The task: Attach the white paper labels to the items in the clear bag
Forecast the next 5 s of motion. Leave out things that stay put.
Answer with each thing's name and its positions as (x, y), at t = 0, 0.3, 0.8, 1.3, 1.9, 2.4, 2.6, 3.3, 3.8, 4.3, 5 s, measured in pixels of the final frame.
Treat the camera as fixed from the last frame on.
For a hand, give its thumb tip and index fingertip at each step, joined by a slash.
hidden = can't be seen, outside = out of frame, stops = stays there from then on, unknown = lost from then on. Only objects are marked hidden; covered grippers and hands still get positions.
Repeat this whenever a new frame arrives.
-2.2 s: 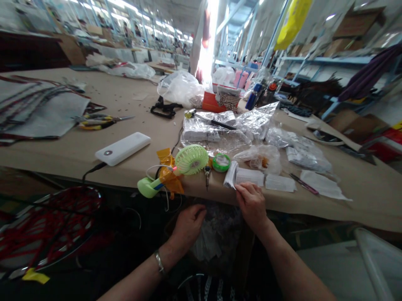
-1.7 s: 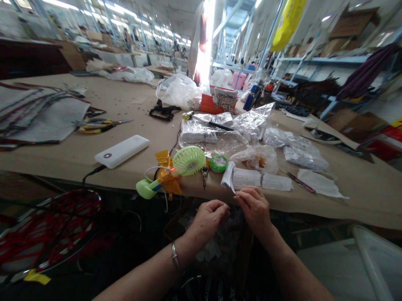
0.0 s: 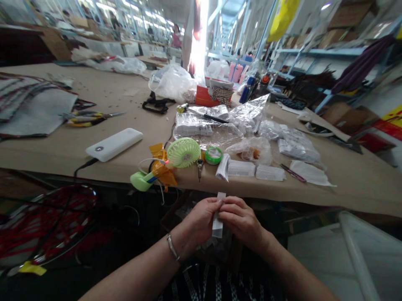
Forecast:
white paper label set: (219, 215) (215, 215) (213, 217) (210, 213) (209, 218) (212, 224) (210, 225) (208, 227) (206, 226) (203, 225) (198, 199)
left hand: (227, 203)/(228, 203) (222, 203)/(224, 204) (219, 204)/(223, 207) (218, 207)/(218, 206) (218, 208)/(218, 208) (221, 211)/(223, 215) (220, 212)/(222, 215) (220, 212)/(220, 220) (219, 216)/(218, 220) (213, 210)/(214, 218) (196, 190)/(200, 194)
right hand: (224, 220)/(218, 216) (254, 188)/(259, 174) (268, 185)/(265, 183) (213, 225)/(206, 226) (213, 232)/(206, 234) (220, 208)/(216, 197) (217, 210)/(212, 202) (214, 206)/(214, 209) (213, 211)/(208, 200) (211, 205)/(212, 208) (202, 190)/(202, 193)

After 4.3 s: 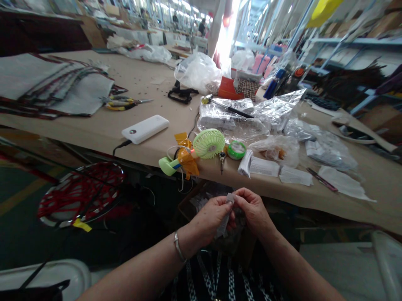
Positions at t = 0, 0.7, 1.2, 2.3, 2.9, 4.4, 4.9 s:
white paper label set: (225, 216) (221, 190) (220, 187) hidden hidden hidden hidden
white paper label set: hidden hidden hidden hidden (247, 163) (242, 207) (236, 207)
left hand: (237, 203)/(236, 211) (220, 181)/(223, 186) (219, 177)/(221, 183) (216, 185)/(219, 188) (228, 194)/(230, 200) (251, 198)/(253, 200) (244, 196)/(247, 200)
right hand: (234, 197)/(234, 201) (225, 181)/(225, 185) (225, 177)/(223, 180) (239, 188)/(237, 185) (254, 179)/(251, 179) (249, 211)/(243, 213) (268, 196)/(270, 182)

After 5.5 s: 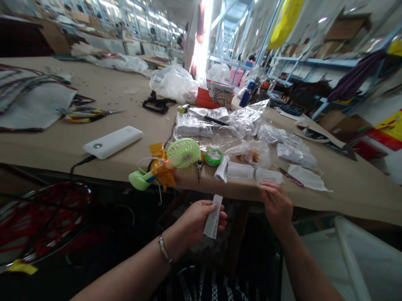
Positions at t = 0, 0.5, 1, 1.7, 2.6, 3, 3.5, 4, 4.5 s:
white paper label set: (213, 217) (209, 214) (208, 214) (213, 230) (206, 226) (205, 225) (202, 225) (200, 227) (197, 205)
left hand: (218, 205)/(223, 208) (217, 206)/(218, 207) (217, 207)/(218, 208) (222, 218)/(224, 224) (216, 214)/(218, 219) (214, 214)/(215, 218) (212, 214)/(214, 218) (208, 210)/(212, 214) (201, 202)/(204, 207)
right hand: (260, 193)/(257, 190) (213, 227)/(207, 228) (213, 228)/(205, 226) (221, 222)/(213, 212) (215, 214)/(210, 202) (214, 212)/(210, 199) (210, 212)/(205, 202) (208, 208)/(207, 208) (200, 197)/(201, 201)

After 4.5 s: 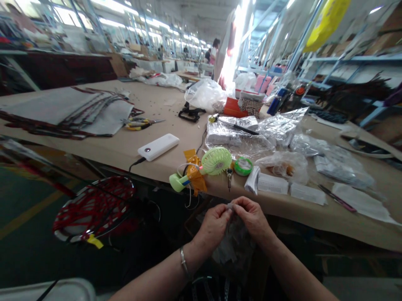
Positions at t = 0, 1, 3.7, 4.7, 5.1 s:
white paper label set: (229, 213) (229, 204) hidden hidden hidden
left hand: (234, 211)/(236, 216) (228, 193)/(230, 199) (211, 246)/(214, 251) (222, 236)/(225, 239) (232, 232)/(235, 236)
right hand: (233, 206)/(233, 209) (233, 194)/(232, 197) (283, 179)/(271, 165) (257, 199)/(254, 189) (265, 197)/(259, 194)

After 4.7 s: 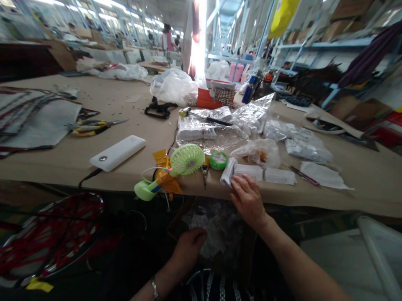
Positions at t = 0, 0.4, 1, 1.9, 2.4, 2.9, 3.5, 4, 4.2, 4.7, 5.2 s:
white paper label set: hidden (232, 173) (232, 200) (229, 215) (230, 217) (227, 217) (223, 219) (220, 222) (223, 225) (220, 235) (220, 241)
left hand: (205, 236)/(209, 238) (213, 231)/(217, 233) (236, 192)/(236, 197) (235, 206)/(237, 205) (237, 209)/(237, 208) (230, 208)/(232, 208) (232, 211)/(231, 211) (226, 210)/(227, 212) (226, 212)/(230, 214) (230, 222)/(232, 227) (233, 230)/(233, 236)
right hand: (234, 192)/(230, 183) (241, 189)/(235, 188) (237, 217)/(233, 218) (244, 209)/(239, 210) (234, 226)/(229, 228) (273, 193)/(272, 183) (229, 229)/(223, 231) (228, 231)/(224, 223) (232, 210)/(231, 207) (226, 219)/(221, 212) (227, 229)/(217, 218)

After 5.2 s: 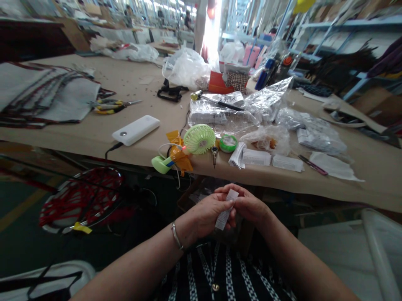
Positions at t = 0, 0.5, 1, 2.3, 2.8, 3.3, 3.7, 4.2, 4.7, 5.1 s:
white paper label set: (226, 210) (218, 206) (212, 199) (213, 180) (213, 177) hidden hidden hidden hidden hidden
long white paper label: hidden hidden hidden hidden hidden hidden (240, 156) (241, 167) (238, 179) (240, 186)
short white paper label: hidden hidden hidden hidden hidden hidden hidden (257, 155) (257, 155) (255, 175)
left hand: (238, 201)/(237, 207) (231, 195)/(230, 200) (222, 188)/(220, 197) (212, 171)/(214, 177) (211, 169)/(213, 177) (209, 180)/(213, 180) (218, 186)/(221, 190) (241, 170)/(243, 177) (242, 177)/(244, 177) (244, 182)/(247, 184)
right hand: (233, 201)/(224, 192) (230, 191)/(227, 179) (218, 184)/(219, 186) (217, 170)/(216, 173) (217, 168)/(217, 172) (239, 174)/(238, 169) (247, 171)/(242, 168) (246, 179)/(242, 178) (252, 172)/(250, 165) (257, 180)/(251, 179)

